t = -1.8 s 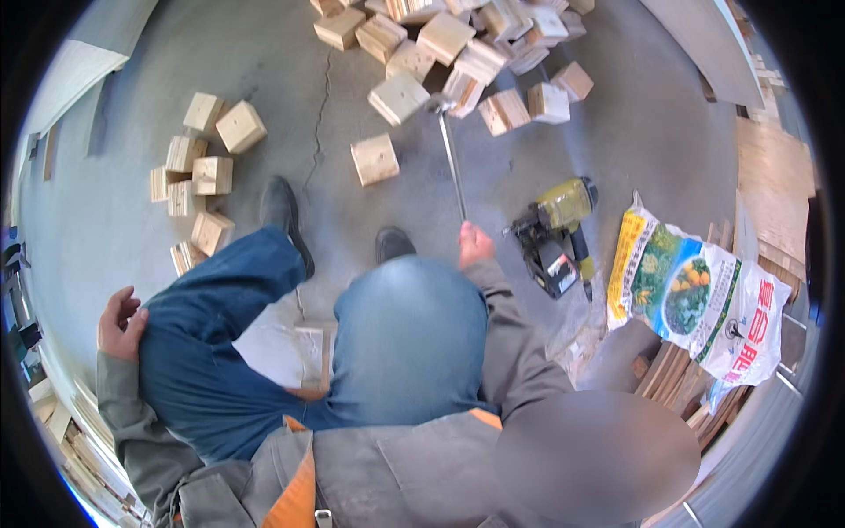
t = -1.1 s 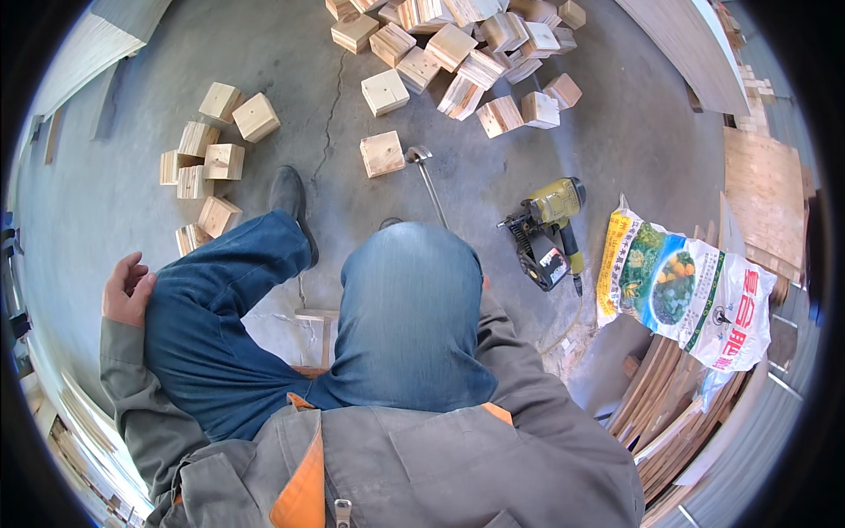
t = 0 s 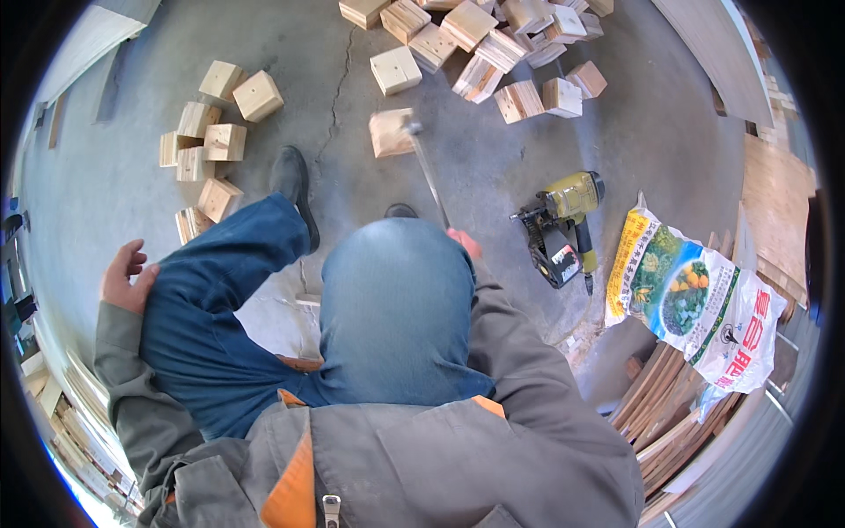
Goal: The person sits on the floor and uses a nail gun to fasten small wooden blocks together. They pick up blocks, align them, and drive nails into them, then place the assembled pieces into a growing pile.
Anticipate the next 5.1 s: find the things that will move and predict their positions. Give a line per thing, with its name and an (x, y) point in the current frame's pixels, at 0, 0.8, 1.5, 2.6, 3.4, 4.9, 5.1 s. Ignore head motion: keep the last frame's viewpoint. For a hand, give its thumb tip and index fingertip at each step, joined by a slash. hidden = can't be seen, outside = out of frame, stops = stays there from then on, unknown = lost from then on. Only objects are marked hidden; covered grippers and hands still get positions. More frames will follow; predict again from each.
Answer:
steel claw hammer: (429, 178) (471, 224) (478, 190) (387, 163) (424, 116) (476, 303) (486, 311)
pinkish plywood block: (392, 132) (454, 116) (454, 116) (319, 115) (248, 149) stops
pale plywood block: (395, 71) (395, 71) (395, 71) (395, 71) (355, 71) (264, 106) (264, 106)
left hand: (150, 269)/(139, 241) (162, 261)/(153, 228) (170, 255)/(160, 220) (178, 252)/(169, 222) (185, 256)/(177, 224) (187, 212)/(186, 187) (187, 207)/(184, 180)
right hand: (457, 232)/(458, 239) (473, 278)/(467, 291) (480, 244)/(477, 259) (421, 207)/(432, 217) (445, 161)/(457, 173) (463, 350)/(471, 356) (462, 355)/(468, 365)

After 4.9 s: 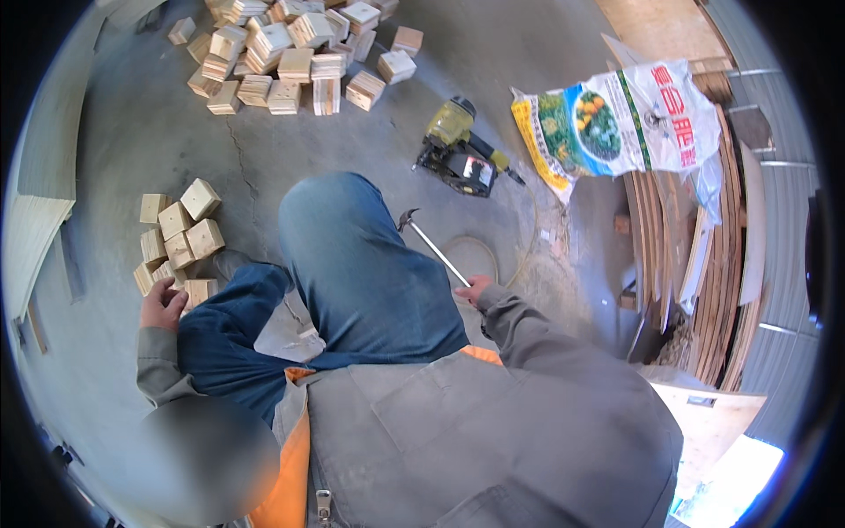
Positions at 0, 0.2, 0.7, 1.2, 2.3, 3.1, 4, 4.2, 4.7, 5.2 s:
steel claw hammer: (437, 249) (445, 247) (418, 115) (180, 232) (190, 396) (197, 384) (180, 395) stops
left hand: (181, 294)/(173, 279) (179, 288)/(169, 273) (223, 235)/(214, 214) (276, 231)/(282, 219) (191, 394)/(198, 397) (228, 378)/(231, 379) (239, 220)/(237, 203) (335, 226)/(334, 207) (355, 271)/(350, 250) (329, 290)/(319, 265)
right hand: (453, 292)/(465, 294) (452, 294)/(463, 300) (439, 198)/(438, 204) (287, 286)/(284, 275) (329, 244)/(329, 227) (327, 255)/(327, 235) (360, 269)/(354, 245) (360, 269)/(354, 248) (356, 256)/(351, 235) (323, 261)/(320, 238)

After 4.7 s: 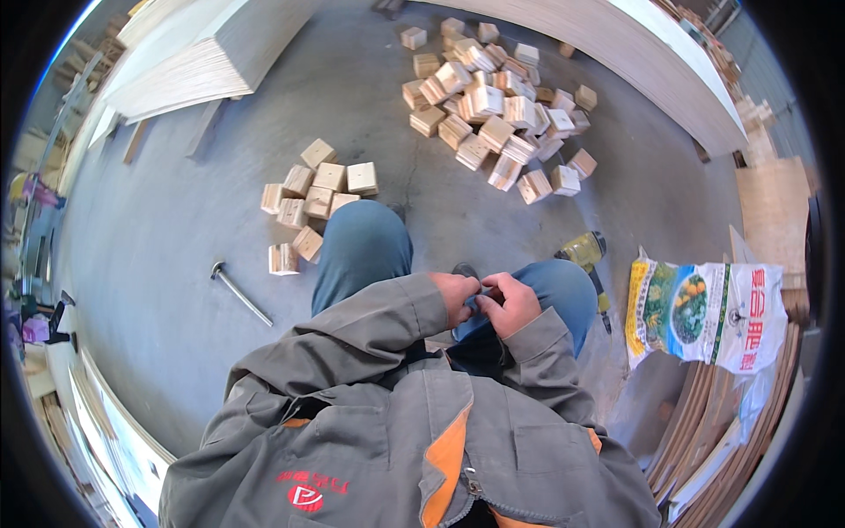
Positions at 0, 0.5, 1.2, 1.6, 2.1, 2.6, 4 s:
small wooden stool: hidden hidden hidden (418, 340) (407, 353) (409, 315) (423, 321)
left hand: (468, 311)/(473, 294) (437, 312)/(442, 290) (435, 307)/(441, 287) (418, 241)/(424, 227) (419, 162)/(424, 145) (445, 131)/(448, 120) (440, 184)/(451, 165)
right hand: (479, 300)/(485, 283) (454, 287)/(462, 270) (454, 300)/(463, 284) (424, 359)/(432, 349) (397, 379)/(410, 384) (410, 346)/(410, 346) (531, 207)/(555, 191)

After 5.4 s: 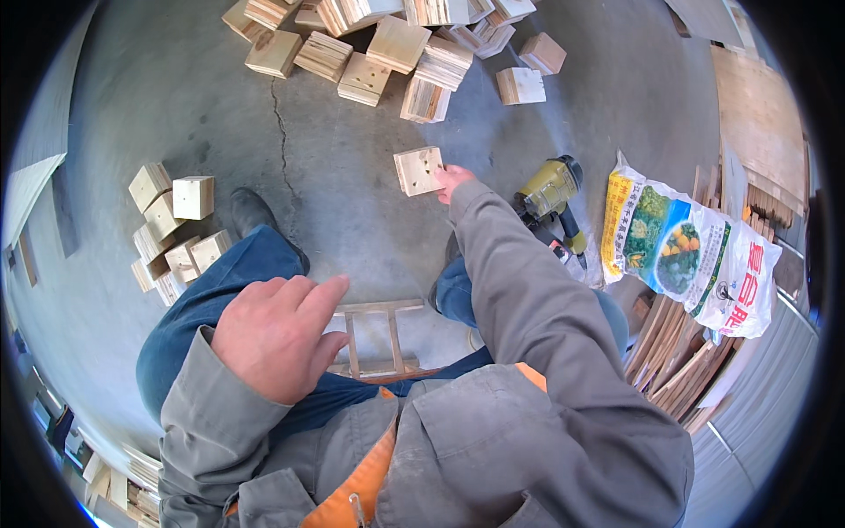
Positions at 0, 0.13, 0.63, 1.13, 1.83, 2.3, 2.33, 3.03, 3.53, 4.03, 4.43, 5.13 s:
yellow and black nail gun: (552, 201) (552, 201) (552, 201) (552, 201) (545, 207) (549, 211) (549, 211) (557, 210) (554, 211) (574, 229) (501, 210) (476, 203)
left hand: (334, 342)/(340, 284) (337, 337)/(345, 280) (338, 311)/(348, 257) (327, 289)/(336, 233) (327, 280)/(340, 223) (335, 276)/(349, 219) (336, 277)/(349, 220) (338, 300)/(343, 246) (332, 307)/(337, 253) (382, 306)/(390, 259) (344, 304)/(348, 254) (308, 303)/(304, 249)
right hand: (430, 172)/(439, 170) (434, 175)/(443, 169) (593, 172)/(605, 159) (572, 219)/(580, 201) (558, 222)/(560, 208) (558, 226)/(561, 212) (558, 226)/(561, 213) (550, 237)/(560, 208) (535, 232)/(535, 225) (572, 246)/(565, 222) (523, 220)/(505, 189) (514, 204)/(499, 179)

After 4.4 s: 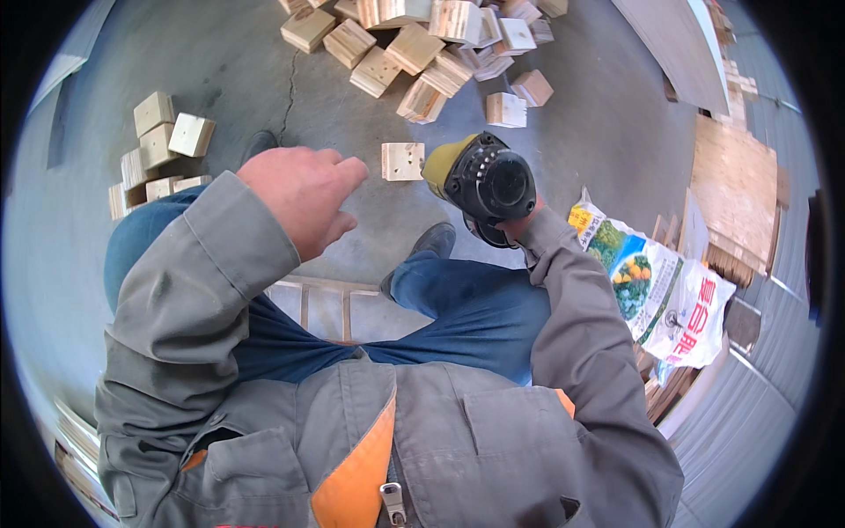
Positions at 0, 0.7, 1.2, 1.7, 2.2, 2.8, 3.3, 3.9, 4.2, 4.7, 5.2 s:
yellow and black nail gun: (481, 182) (468, 179) (454, 161) (503, 181) (500, 189) (499, 197) (490, 180) (494, 174) stops
plywood block with dark knots and green stain: (403, 161) (403, 161) (403, 161) (403, 161) (403, 161) (403, 161) (408, 160) (408, 146) (406, 142) (400, 149) (397, 158)
left hand: (334, 223)/(350, 179) (304, 211)/(318, 160) (307, 220)/(324, 169) (318, 210)/(334, 161) (308, 190)/(310, 158) (395, 188)/(408, 154) (392, 184)/(407, 147) (393, 148)/(399, 137) (394, 163)/(396, 127) (392, 166)/(383, 131) (394, 155)/(381, 162)
right hand: (491, 221)/(480, 190) (484, 206)/(475, 183) (468, 202)/(456, 175) (503, 209)/(501, 191) (499, 218)/(500, 207) (494, 220)/(492, 212) (495, 212)/(492, 209) (498, 207)/(496, 204) stops

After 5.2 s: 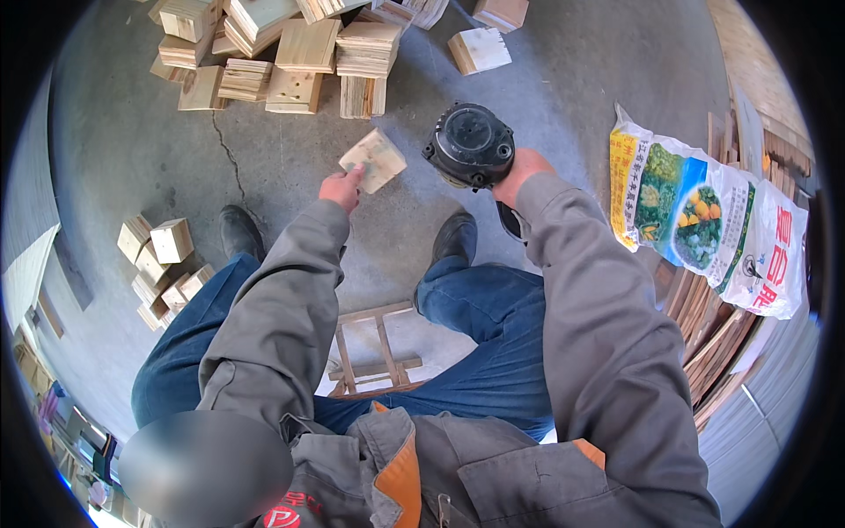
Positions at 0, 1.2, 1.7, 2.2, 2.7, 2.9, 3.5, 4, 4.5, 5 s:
yellow and black nail gun: (470, 150) (495, 152) (499, 147) (452, 134) (432, 116) (456, 131) (506, 148) (487, 145) (483, 149) (492, 156)
plywood block with dark knots and green stain: (372, 161) (379, 147) stops
left hand: (363, 164)/(358, 172) (222, 122)/(234, 112) (155, 242)/(127, 183) (173, 260)/(150, 197) (184, 285)/(159, 220) (181, 283)/(157, 220) (210, 259)/(194, 197) (253, 231)/(247, 190) (371, 188)/(361, 129) (367, 170)/(365, 127)
right hand: (501, 180)/(503, 173) (502, 191)/(503, 185) (506, 198)/(505, 189) (466, 189)/(457, 166) (445, 171)/(443, 160) (467, 180)/(465, 168) (511, 188)/(516, 186) (499, 185)/(502, 178) (500, 188)/(503, 182) (505, 189)/(506, 178)

